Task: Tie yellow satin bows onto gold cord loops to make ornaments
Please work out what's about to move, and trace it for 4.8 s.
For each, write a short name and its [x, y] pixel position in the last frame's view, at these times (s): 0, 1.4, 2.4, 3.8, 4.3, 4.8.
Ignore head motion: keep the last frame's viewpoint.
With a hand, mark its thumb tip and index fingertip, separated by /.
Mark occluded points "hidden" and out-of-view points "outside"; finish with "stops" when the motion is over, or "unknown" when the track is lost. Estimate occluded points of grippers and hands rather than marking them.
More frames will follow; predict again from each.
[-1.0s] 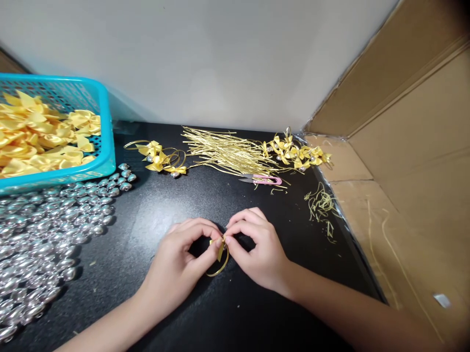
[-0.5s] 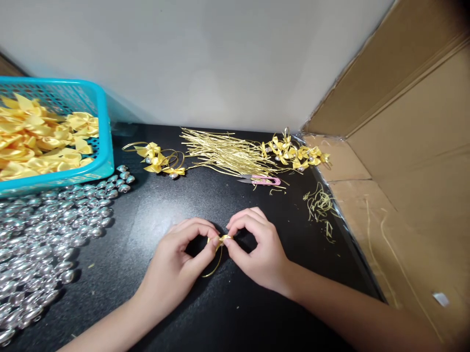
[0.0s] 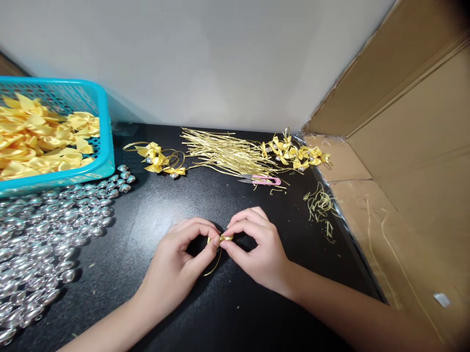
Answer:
yellow satin bow with gold cord loop: [221, 242] [226, 244] [225, 244] [222, 253] [226, 266] [227, 254]
left hand: [218, 239]/[220, 245] [221, 244]/[223, 242] [222, 244]/[224, 248] [220, 246]/[221, 256] [221, 258]/[222, 270] [218, 248]/[226, 254]
right hand: [223, 241]/[224, 242] [232, 242]/[226, 234] [225, 244]/[222, 238] [229, 244]/[232, 248] [228, 238]/[232, 246] [228, 241]/[227, 250]

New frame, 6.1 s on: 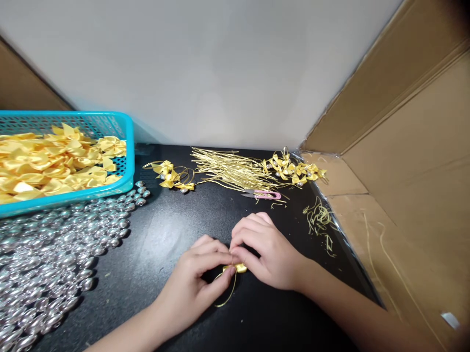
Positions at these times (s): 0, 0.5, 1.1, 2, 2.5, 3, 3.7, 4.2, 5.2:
yellow satin bow with gold cord loop: [235, 268] [227, 245] [232, 267] [221, 255] [220, 258] [220, 257] [223, 257] [224, 251] [225, 255]
left hand: [232, 266]/[245, 266] [222, 254]/[231, 249] [232, 264]/[237, 270] [225, 252]/[228, 256] [226, 255]/[227, 263] [224, 254]/[225, 263] [222, 248]/[226, 257] [222, 246]/[225, 253] [222, 247]/[224, 252]
right hand: [233, 247]/[235, 255] [233, 244]/[233, 251] [236, 239]/[237, 247] [230, 248]/[231, 253] [227, 256]/[227, 253] [223, 256]/[228, 254] [226, 247]/[233, 254] [233, 243]/[235, 248] [232, 247]/[231, 248]

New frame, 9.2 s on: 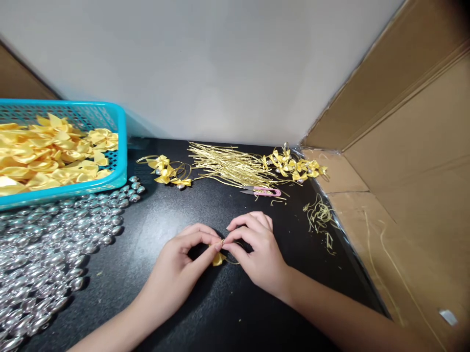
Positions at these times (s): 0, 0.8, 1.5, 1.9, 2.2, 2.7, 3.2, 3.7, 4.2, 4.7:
left hand: [222, 243]/[225, 252] [222, 245]/[223, 256] [213, 248]/[218, 248] [213, 252]/[222, 252] [213, 252]/[220, 254] [209, 256]/[217, 257] [211, 256]/[219, 256] [219, 262]/[212, 262] [216, 256]/[212, 255] [215, 257]/[215, 258]

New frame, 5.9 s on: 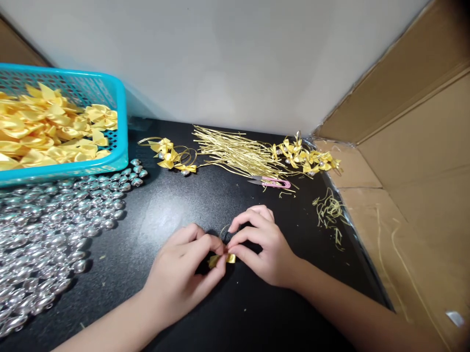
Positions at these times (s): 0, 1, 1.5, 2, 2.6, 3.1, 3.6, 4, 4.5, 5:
yellow satin bow with gold cord loop: [224, 257] [225, 259] [224, 258] [224, 249] [227, 248] stops
right hand: [229, 243]/[230, 252] [230, 241]/[229, 248] [230, 240]/[231, 247] [230, 238]/[229, 243] [232, 243]/[232, 246] [233, 241]/[234, 246] [233, 242]/[233, 248] [233, 243]/[234, 251] [235, 244]/[235, 251] [229, 251]/[224, 247]

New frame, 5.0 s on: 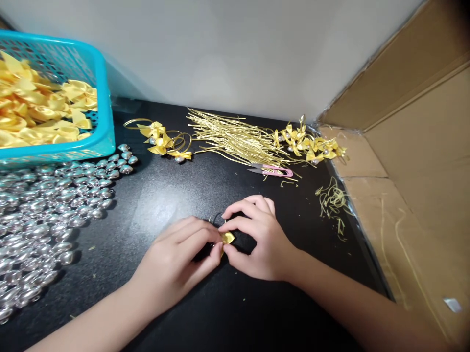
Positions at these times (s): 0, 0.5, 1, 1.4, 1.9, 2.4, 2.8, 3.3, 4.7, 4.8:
yellow satin bow with gold cord loop: [226, 238] [224, 239] [225, 237] [225, 245] [214, 245] [213, 246] stops
left hand: [221, 243]/[226, 247] [218, 254]/[226, 254] [219, 257]/[225, 257] [217, 255]/[228, 257] [215, 246]/[215, 244] [217, 246]/[218, 246] [215, 245]/[219, 249] [212, 246]/[218, 239] [215, 248]/[223, 250] [214, 247]/[221, 250]
right hand: [227, 242]/[221, 238] [230, 233]/[224, 233] [226, 238]/[222, 239] [223, 232]/[226, 239] [226, 232]/[227, 237] [226, 232]/[225, 240] [226, 231]/[226, 239] [229, 229]/[227, 236] [227, 235]/[226, 242] [227, 235]/[227, 242]

